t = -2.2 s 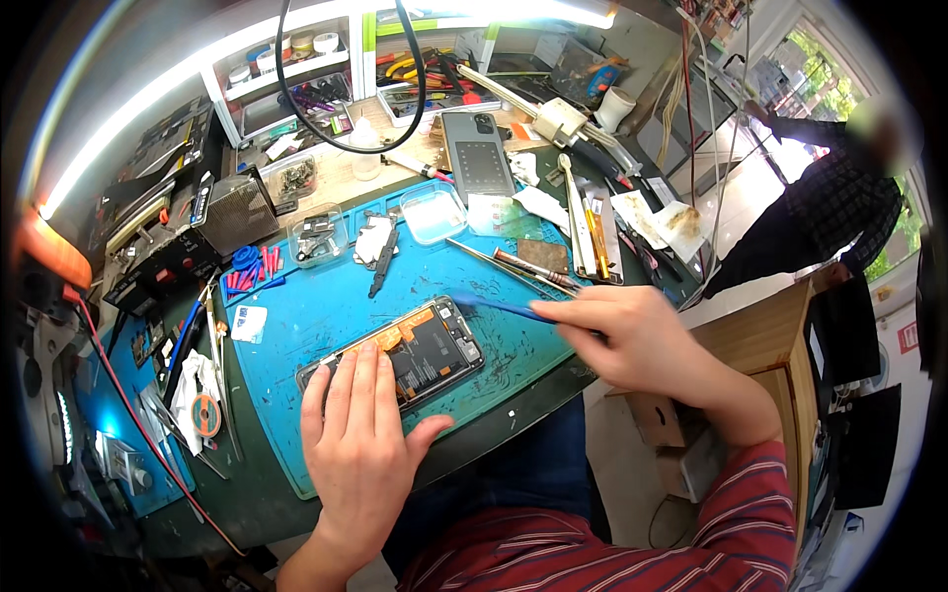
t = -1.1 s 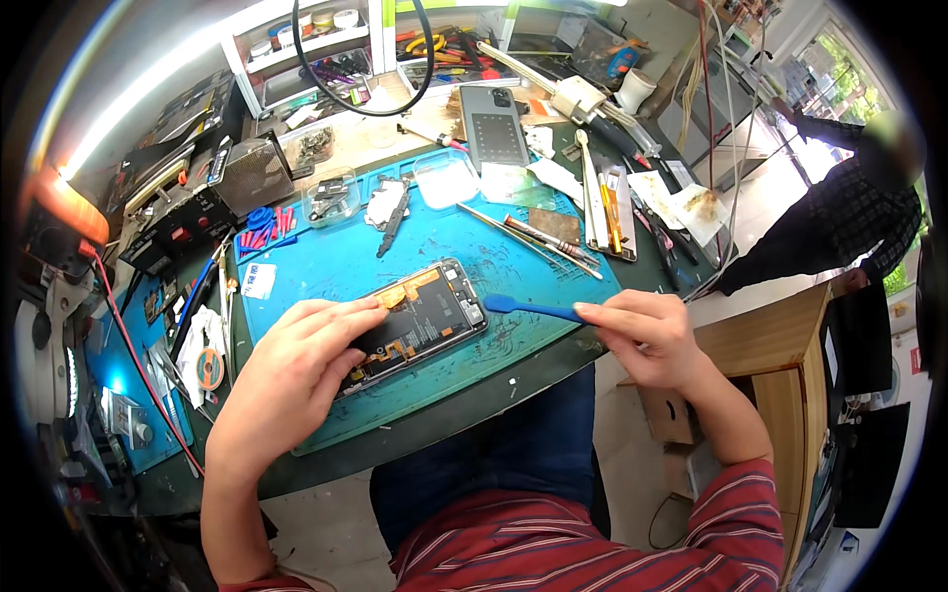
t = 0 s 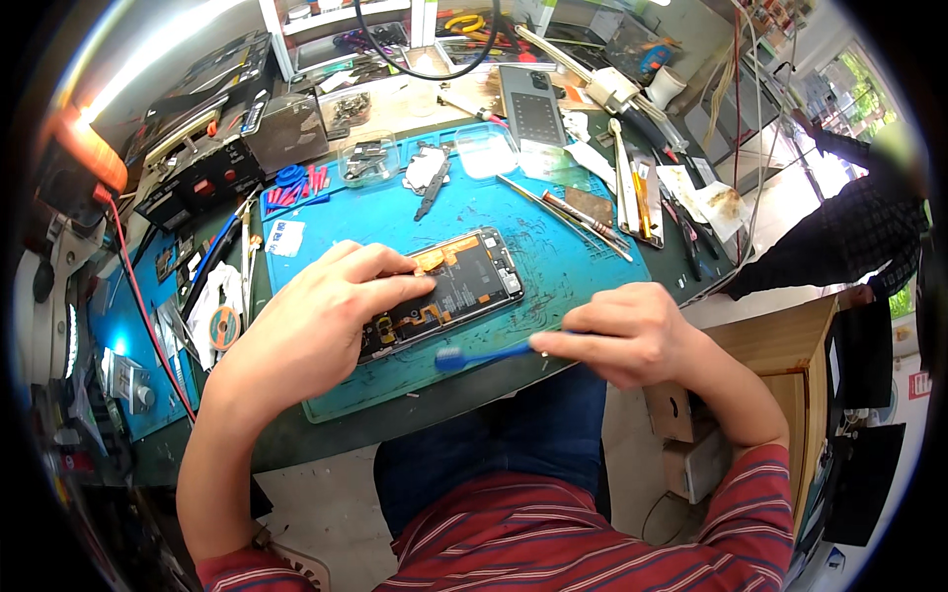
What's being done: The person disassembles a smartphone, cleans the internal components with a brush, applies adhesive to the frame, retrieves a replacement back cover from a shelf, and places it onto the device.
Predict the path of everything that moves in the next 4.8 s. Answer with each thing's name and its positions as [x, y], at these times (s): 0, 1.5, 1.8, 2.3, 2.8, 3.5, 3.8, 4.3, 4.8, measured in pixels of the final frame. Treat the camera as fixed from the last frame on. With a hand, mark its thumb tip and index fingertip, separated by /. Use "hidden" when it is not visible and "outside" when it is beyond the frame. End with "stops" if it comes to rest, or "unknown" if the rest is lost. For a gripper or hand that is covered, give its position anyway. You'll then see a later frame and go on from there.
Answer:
blue cleaning brush: [512, 351] [491, 221] [545, 252] [648, 230] [646, 217] [643, 200] stops
white and blue B-7000 glue tube: hidden hidden hidden hidden hidden hidden hidden [588, 407] [530, 436]
flat black pry blade: [431, 188] [445, 173] [442, 143] stops
left hand: [353, 312]/[426, 283] [341, 416]/[359, 379] [334, 418]/[354, 380] [326, 414]/[343, 383] [312, 269]/[315, 273] [332, 274]/[316, 243] [310, 245]/[304, 209] [520, 452]/[527, 377] [480, 475]/[481, 435]
right hand: [585, 341]/[540, 330] [547, 257]/[508, 229] [592, 289]/[563, 257] [655, 266]/[646, 231] [590, 120]/[581, 91] outside outside [606, 426]/[592, 374] [584, 224]/[592, 223]

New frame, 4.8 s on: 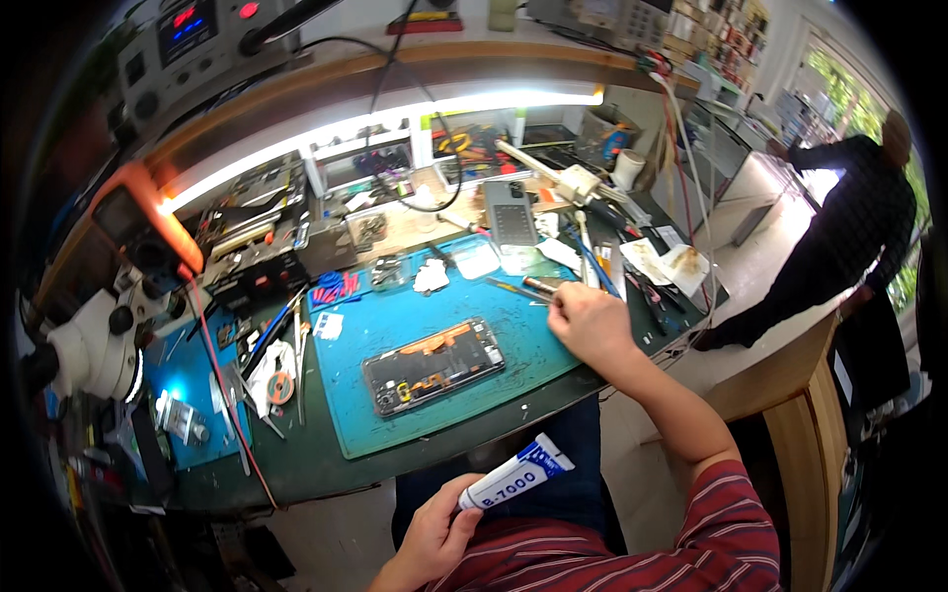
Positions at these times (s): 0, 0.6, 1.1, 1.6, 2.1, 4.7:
white and blue B-7000 glue tube: [517, 475] [529, 456] [534, 498] [520, 465] [412, 339] [405, 345]
small white glue cap: [462, 503] [463, 488] [461, 510] [449, 487] [339, 405] [347, 410]
left hand: [476, 507]/[477, 477] [470, 486]/[463, 470] [457, 493]/[465, 524] [438, 484]/[452, 483] [342, 413]/[332, 408] [347, 421]/[338, 408]
right hand: [553, 306]/[559, 304] [533, 442]/[481, 444] [531, 517]/[484, 493] [525, 476]/[472, 457] [388, 349]/[386, 358] [381, 359]/[375, 368]

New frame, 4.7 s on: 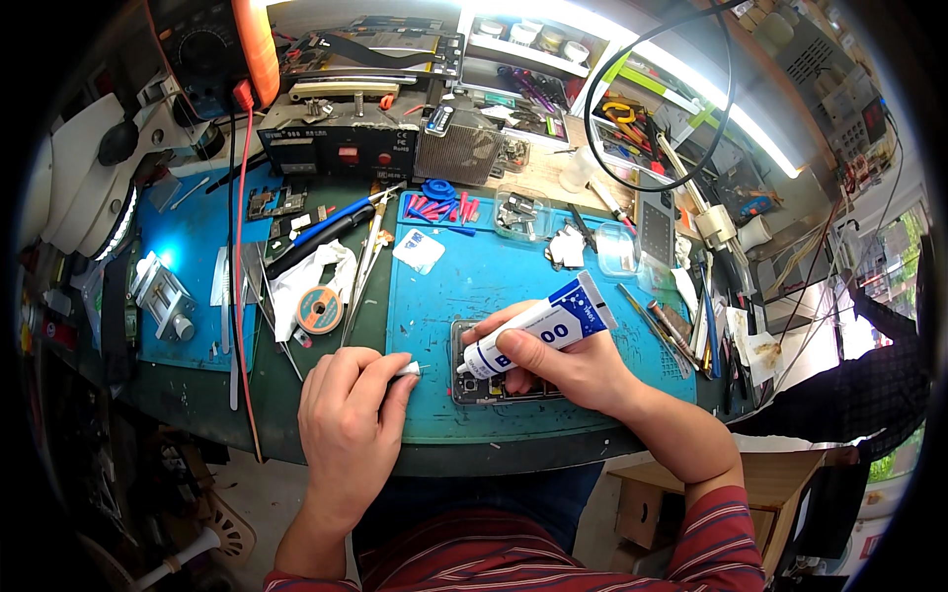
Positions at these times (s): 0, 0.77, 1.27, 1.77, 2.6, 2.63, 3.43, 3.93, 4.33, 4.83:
white and blue B-7000 glue tube: [536, 329] [537, 320] [537, 314] [537, 311] [546, 303] [546, 302] [536, 279] [544, 277] [549, 276] [563, 273]
right hand: [503, 335]/[477, 334] [505, 324]/[480, 319] [507, 318]/[482, 306] [505, 312]/[482, 298] [515, 301]/[494, 292] [516, 300]/[496, 291] [496, 285]/[486, 293] [503, 283]/[492, 293] [512, 280]/[498, 290] [531, 271]/[517, 284]

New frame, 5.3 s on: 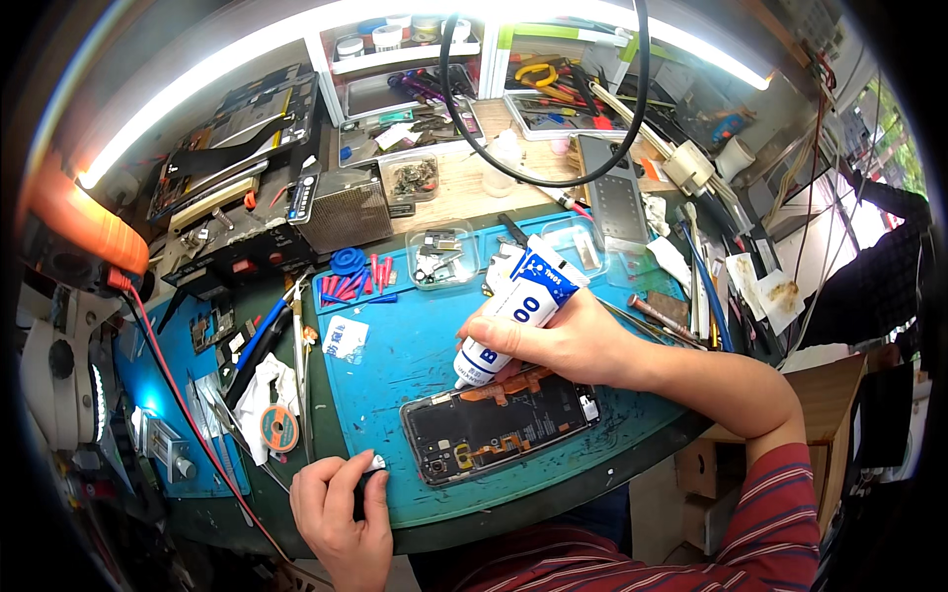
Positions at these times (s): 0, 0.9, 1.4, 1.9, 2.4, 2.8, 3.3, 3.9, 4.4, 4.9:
white and blue B-7000 glue tube: [517, 311] [546, 305] [563, 303] [576, 300] [589, 297] [597, 294] [605, 292] [614, 289] [629, 287] [636, 289]
left hand: [374, 478]/[364, 461] [370, 478]/[359, 461] [366, 477]/[358, 460] [363, 477]/[355, 461] [361, 476]/[354, 460] [357, 475]/[352, 460] stops
right hand: [474, 330]/[477, 334] [510, 320]/[496, 317] [527, 315]/[512, 315] unknown

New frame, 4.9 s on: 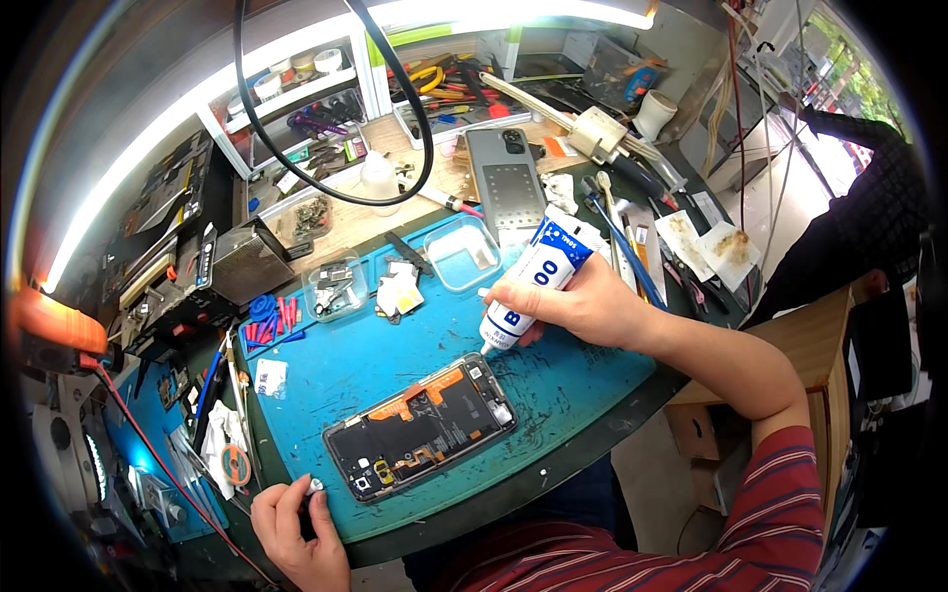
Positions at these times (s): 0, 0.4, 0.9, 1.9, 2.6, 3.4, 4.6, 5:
white and blue B-7000 glue tube: [536, 280] [543, 290] [551, 301] [569, 334] [554, 476] [443, 545] [455, 544] [461, 541]
left hand: [311, 499]/[302, 484] [310, 499]/[301, 484] [307, 496]/[300, 482] [305, 491]/[297, 479] [320, 489]/[306, 478] [342, 496]/[318, 481] stops
right hand: [499, 296]/[492, 298] [505, 306]/[500, 308] [511, 321]/[515, 318] [532, 352]/[530, 334] [517, 513]/[487, 464] [421, 542]/[400, 522] [438, 535]/[417, 516] [443, 531]/[425, 512]

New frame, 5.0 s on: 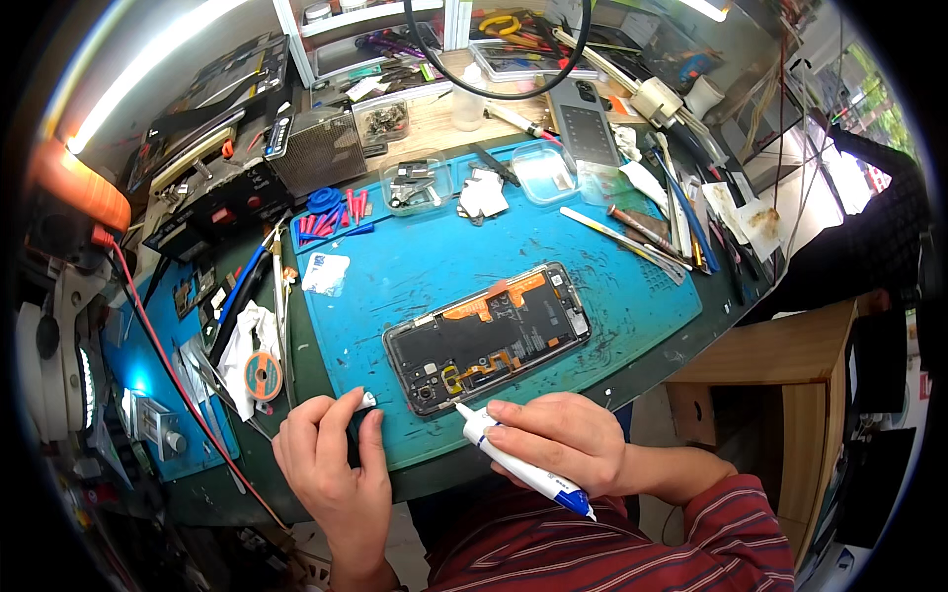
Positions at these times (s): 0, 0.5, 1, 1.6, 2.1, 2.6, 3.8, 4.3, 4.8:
white and blue B-7000 glue tube: [526, 465] [540, 458] [554, 449] [569, 442] [576, 439] [583, 434] [611, 417] [621, 411] [631, 402]
small white glue cap: [367, 400] [364, 401] [362, 401] [357, 403] [353, 404] [351, 402] stops
left hand: [375, 420]/[355, 400] [372, 420]/[352, 400] [359, 420]/[347, 400] [361, 421]/[345, 401] [358, 422]/[342, 401] [356, 422]/[340, 401] [343, 416]/[334, 399] stops
right hand: [500, 457]/[493, 428] [511, 452]/[506, 422] [525, 447]/[524, 416] [540, 437]/[542, 407] [550, 434]/[552, 403] [555, 430]/[559, 399] [580, 414]/[591, 379] [589, 409]/[603, 373] [600, 398]/[615, 362]

